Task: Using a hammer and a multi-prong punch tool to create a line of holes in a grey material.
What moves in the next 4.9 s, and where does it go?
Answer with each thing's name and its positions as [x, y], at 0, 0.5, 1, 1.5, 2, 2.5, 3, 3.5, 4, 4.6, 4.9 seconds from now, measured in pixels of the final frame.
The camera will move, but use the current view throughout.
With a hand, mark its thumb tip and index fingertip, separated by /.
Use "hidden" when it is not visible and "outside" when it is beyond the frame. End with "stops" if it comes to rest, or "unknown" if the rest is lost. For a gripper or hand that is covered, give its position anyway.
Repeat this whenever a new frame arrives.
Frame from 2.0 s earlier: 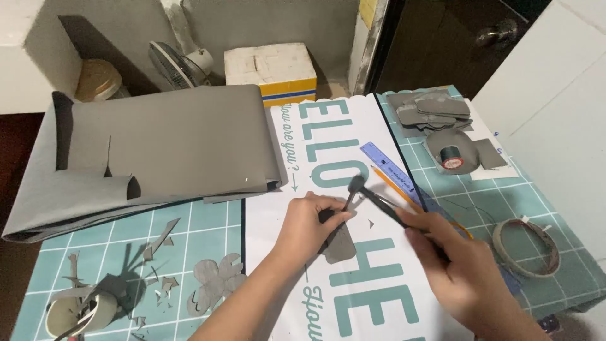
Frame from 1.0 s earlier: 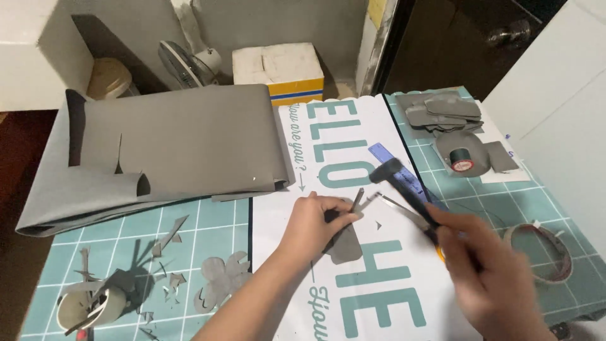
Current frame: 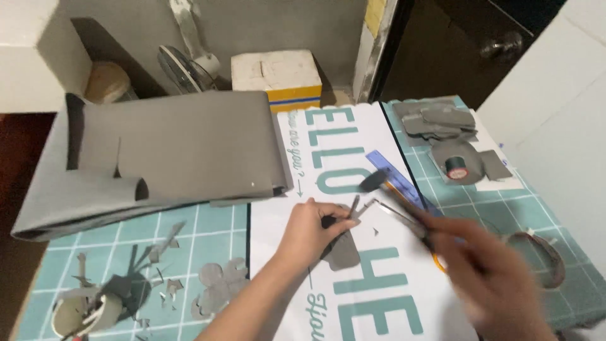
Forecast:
small black hammer: [407, 205] [416, 203] [400, 212] [429, 199] [484, 200] [416, 199] [385, 217] stops
metal multi-prong punch: [352, 210] [352, 210] [352, 211] [352, 212] [354, 210] [353, 211] [355, 220] [376, 209] [376, 212] [406, 200] [397, 197]
small rounded grey material piece: [341, 247] [342, 247] [342, 246] [342, 247] [343, 246] [341, 246] [343, 248] [336, 210] [337, 207] [343, 216] [338, 227]
left hand: [358, 224]/[353, 218] [357, 223]/[352, 219] [356, 223]/[352, 220] [356, 224]/[352, 219] [358, 225]/[353, 216] [356, 225]/[351, 217] [359, 228]/[358, 225] [342, 201]/[321, 224] [341, 197]/[326, 221] [337, 210]/[330, 214] [336, 218]/[321, 209]
right hand: [442, 243]/[425, 230] [438, 234]/[429, 204] [422, 242]/[409, 212] [454, 245]/[453, 221] [491, 241]/[499, 219] [436, 233]/[429, 206] [361, 220]/[362, 205] [375, 200]/[370, 212] [371, 203]/[366, 211] [427, 186]/[400, 195] [406, 186]/[395, 194]

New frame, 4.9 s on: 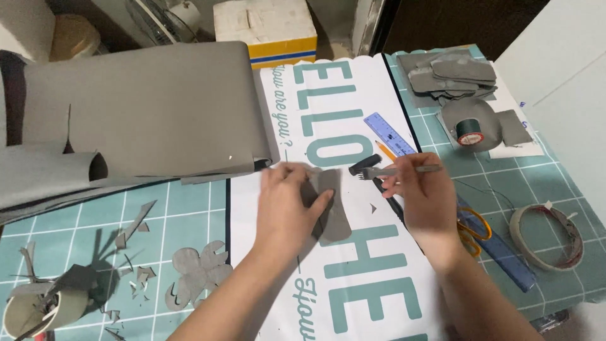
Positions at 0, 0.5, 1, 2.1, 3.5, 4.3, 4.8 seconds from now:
small black hammer: [386, 196] [386, 196] [386, 196] [386, 196] [393, 197] [409, 198] [397, 198]
metal multi-prong punch: [400, 171] [375, 185] [371, 186] [369, 188] [346, 190] stops
small rounded grey material piece: [330, 207] [327, 209] [326, 209] [326, 210] [335, 221] stops
left hand: [328, 196]/[311, 185] [318, 207]/[319, 194] [315, 213]/[318, 195] [316, 215]/[318, 195] [357, 208]/[349, 196] [357, 206]/[352, 202] [355, 205]/[348, 203]
right hand: [411, 159]/[398, 167] [386, 162]/[374, 182] [382, 164]/[375, 185] [367, 174]/[366, 191] [408, 208]/[418, 199] [437, 242]/[423, 199] [426, 241]/[408, 199]

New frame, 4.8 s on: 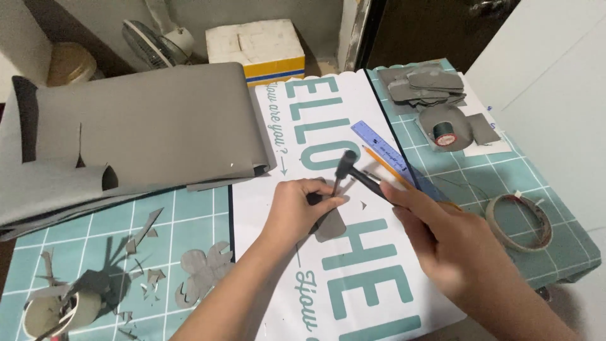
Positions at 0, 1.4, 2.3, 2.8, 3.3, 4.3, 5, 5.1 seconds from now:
small black hammer: [381, 190] [383, 189] [383, 191] [392, 188] [392, 183] [383, 191] stops
left hand: [345, 200]/[339, 199] [346, 196]/[343, 186] [345, 194]/[344, 189] [346, 194]/[343, 191] [342, 194]/[343, 190] [343, 195]/[343, 188] stops
right hand: [406, 223]/[389, 188] [408, 221]/[393, 192] [413, 230]/[395, 189] [417, 219]/[402, 185] [419, 216]/[402, 187] [400, 225]/[390, 188] [447, 240]/[450, 209] [404, 223]/[392, 196]

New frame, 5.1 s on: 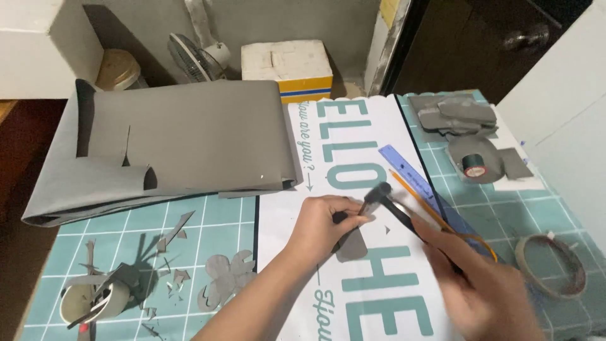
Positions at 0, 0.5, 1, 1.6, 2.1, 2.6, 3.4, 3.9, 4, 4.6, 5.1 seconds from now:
small black hammer: [409, 223] [441, 211] [403, 223] stops
metal multi-prong punch: [361, 211] [362, 212] [365, 219] [385, 207] [387, 210] [395, 208] [395, 201] [383, 213] [383, 213] [379, 213] [378, 213]
small rounded grey material piece: [349, 240] [350, 241] [352, 245] [346, 199] [347, 202] [350, 203] [341, 221] stops
left hand: [371, 221]/[367, 210] [370, 224]/[368, 213] [375, 226]/[378, 215] [348, 195]/[334, 217] [347, 194]/[320, 219] [360, 191]/[357, 212] [342, 212]/[323, 202] [332, 233]/[334, 222] stops
right hand: [431, 256]/[420, 226] [465, 248]/[459, 210] [386, 237]/[397, 209] [398, 203]/[387, 201] [379, 208]/[384, 205] [377, 201]/[388, 203] [398, 182]/[393, 198] [380, 197]/[380, 214] [381, 199]/[384, 209] [373, 205]/[378, 210] [372, 206]/[378, 212]

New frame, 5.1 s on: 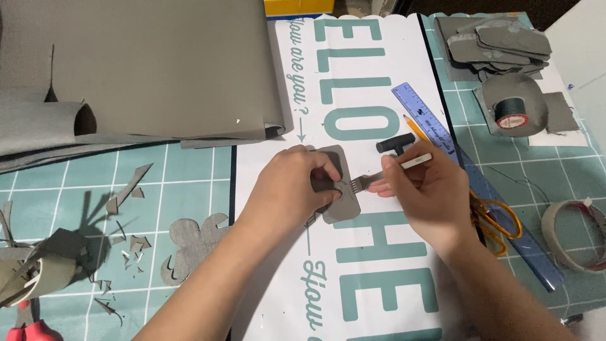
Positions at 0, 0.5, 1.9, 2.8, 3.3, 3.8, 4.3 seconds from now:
small black hammer: [415, 175] [415, 175] [466, 162] [466, 180] [439, 198] [432, 193] [432, 187]
metal multi-prong punch: [389, 171] [388, 170] [368, 174] [367, 175] [369, 172] [364, 178] [368, 172]
small rounded grey material piece: [338, 185] [336, 185] [346, 192] [344, 194] [345, 191] [344, 194] [348, 198]
left hand: [330, 197]/[331, 181] [329, 197]/[330, 181] [371, 196]/[363, 189] [370, 196]/[363, 189] [371, 195]/[365, 184] [375, 202]/[358, 193] [381, 182]/[382, 172]
right hand: [383, 162]/[389, 169] [376, 163]/[390, 169] [486, 198]/[483, 170] [483, 238]/[480, 196] [462, 252]/[454, 210] [457, 241]/[452, 195] [467, 237]/[452, 188]

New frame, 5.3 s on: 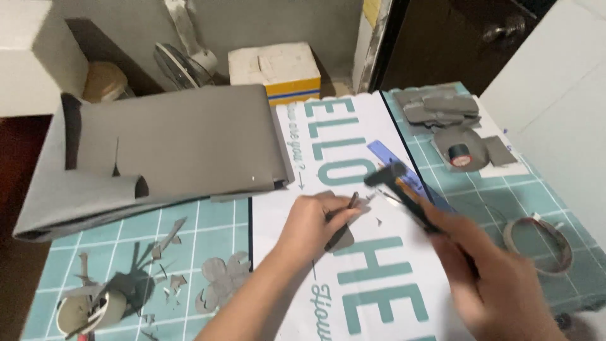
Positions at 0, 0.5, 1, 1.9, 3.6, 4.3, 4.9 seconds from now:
small black hammer: [417, 207] [395, 211] [466, 206] [400, 214] [393, 217] [385, 205] [385, 205]
metal multi-prong punch: [350, 205] [350, 203] [349, 203] [350, 203] [348, 203] [355, 205] [381, 187]
small rounded grey material piece: [338, 225] [337, 223] [336, 223] [336, 224] [337, 222] [335, 221] [334, 182]
left hand: [361, 213]/[363, 205] [358, 210]/[363, 202] [358, 211]/[360, 205] [359, 212]/[364, 203] [358, 211]/[361, 201] [357, 216]/[356, 214] [334, 186]/[330, 205]
right hand: [443, 250]/[428, 211] [420, 245]/[406, 209] [474, 248]/[490, 207] [432, 254]/[419, 217] [418, 249]/[407, 213] [352, 208]/[356, 195] [394, 181]/[389, 182]

